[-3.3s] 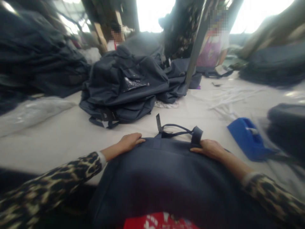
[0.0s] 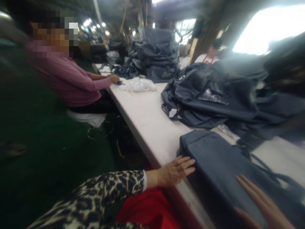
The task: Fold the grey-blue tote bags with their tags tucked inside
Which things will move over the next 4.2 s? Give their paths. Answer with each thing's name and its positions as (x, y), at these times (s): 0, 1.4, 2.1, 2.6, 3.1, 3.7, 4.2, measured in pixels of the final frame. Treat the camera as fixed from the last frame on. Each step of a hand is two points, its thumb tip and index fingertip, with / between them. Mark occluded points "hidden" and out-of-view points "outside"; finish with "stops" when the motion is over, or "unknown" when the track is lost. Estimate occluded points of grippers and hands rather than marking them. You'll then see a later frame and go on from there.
grey-blue tote bag with hang tags: (243, 188) (248, 191) (229, 192) (215, 180) (208, 178) (215, 179) (216, 177)
left hand: (182, 177)/(193, 172) (179, 141)/(178, 142) (201, 176)/(209, 166) unknown
right hand: (236, 204)/(236, 180) (194, 179)/(191, 167) (233, 213)/(231, 197) outside outside/(262, 225) outside outside

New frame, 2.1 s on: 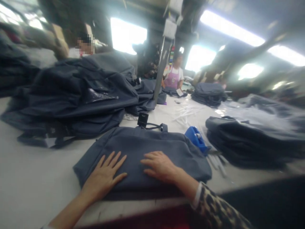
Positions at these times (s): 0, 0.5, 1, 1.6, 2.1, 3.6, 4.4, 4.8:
grey-blue tote bag with hang tags: (143, 162) (135, 163) (128, 168) (128, 166) (126, 164) (121, 170) stops
right hand: (147, 174)/(143, 165) (170, 173)/(169, 158) (163, 176)/(163, 160) (200, 163)/(196, 156) (199, 176)/(197, 163) (187, 169)/(183, 173) (192, 182)/(192, 176) (192, 181)/(190, 167)

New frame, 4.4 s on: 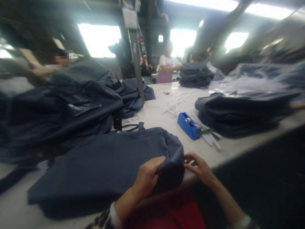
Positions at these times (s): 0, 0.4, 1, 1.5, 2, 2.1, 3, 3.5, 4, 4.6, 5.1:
grey-blue tote bag with hang tags: (112, 170) (111, 171) (114, 170) (113, 172) (110, 170) (110, 170) (108, 171) (110, 173) (113, 163) (121, 155) (124, 151)
left hand: (161, 168)/(167, 159) (165, 174)/(171, 163) (161, 178)/(166, 163) (161, 178)/(165, 163) (160, 178)/(164, 163) (159, 178)/(164, 163) (158, 173)/(163, 160) (170, 171)/(177, 162) (170, 172)/(176, 162) (170, 170)/(175, 157) (178, 165)/(185, 152)
right hand: (184, 164)/(184, 159) (184, 163)/(181, 151) (182, 158)/(184, 161) (179, 155)/(182, 164) (179, 156)/(180, 166) (178, 156)/(177, 165) (177, 165)/(180, 163) (183, 167)/(189, 172) (182, 155)/(180, 163) (180, 153)/(179, 157) (184, 164)/(184, 162)

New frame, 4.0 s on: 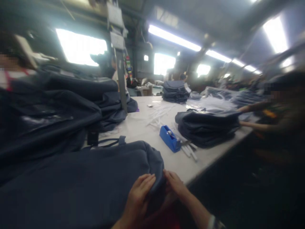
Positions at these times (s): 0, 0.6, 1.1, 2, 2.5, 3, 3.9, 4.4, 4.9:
grey-blue tote bag with hang tags: (81, 190) (93, 177) (97, 172) (105, 164) (108, 159) (110, 156) (114, 159) (112, 155) (109, 159)
left hand: (150, 191)/(157, 178) (151, 188)/(156, 172) (159, 181)/(166, 165) unknown
right hand: (163, 169)/(162, 178) (161, 168)/(161, 171) (165, 179)/(166, 176) unknown

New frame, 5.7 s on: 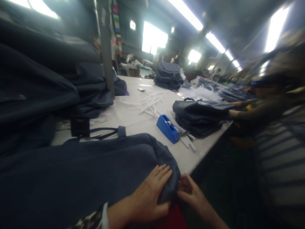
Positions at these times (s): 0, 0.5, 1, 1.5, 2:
grey-blue tote bag with hang tags: (83, 184) (80, 183) (81, 185) (125, 163) (86, 186)
left hand: (163, 203)/(173, 172) (162, 192)/(172, 174) (164, 210)/(179, 188) (163, 205)/(173, 193) (126, 228)/(141, 200)
right hand: (177, 189)/(177, 179) (170, 175)/(172, 172) (177, 180)/(175, 181) (154, 191)/(153, 172) (155, 195)/(151, 178)

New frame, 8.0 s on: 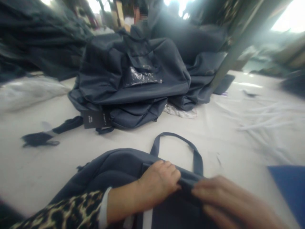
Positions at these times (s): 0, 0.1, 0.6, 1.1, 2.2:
left hand: (181, 188)/(174, 180) (180, 190)/(174, 183) (177, 198)/(173, 191) (178, 217)/(173, 208) (172, 183)/(168, 166)

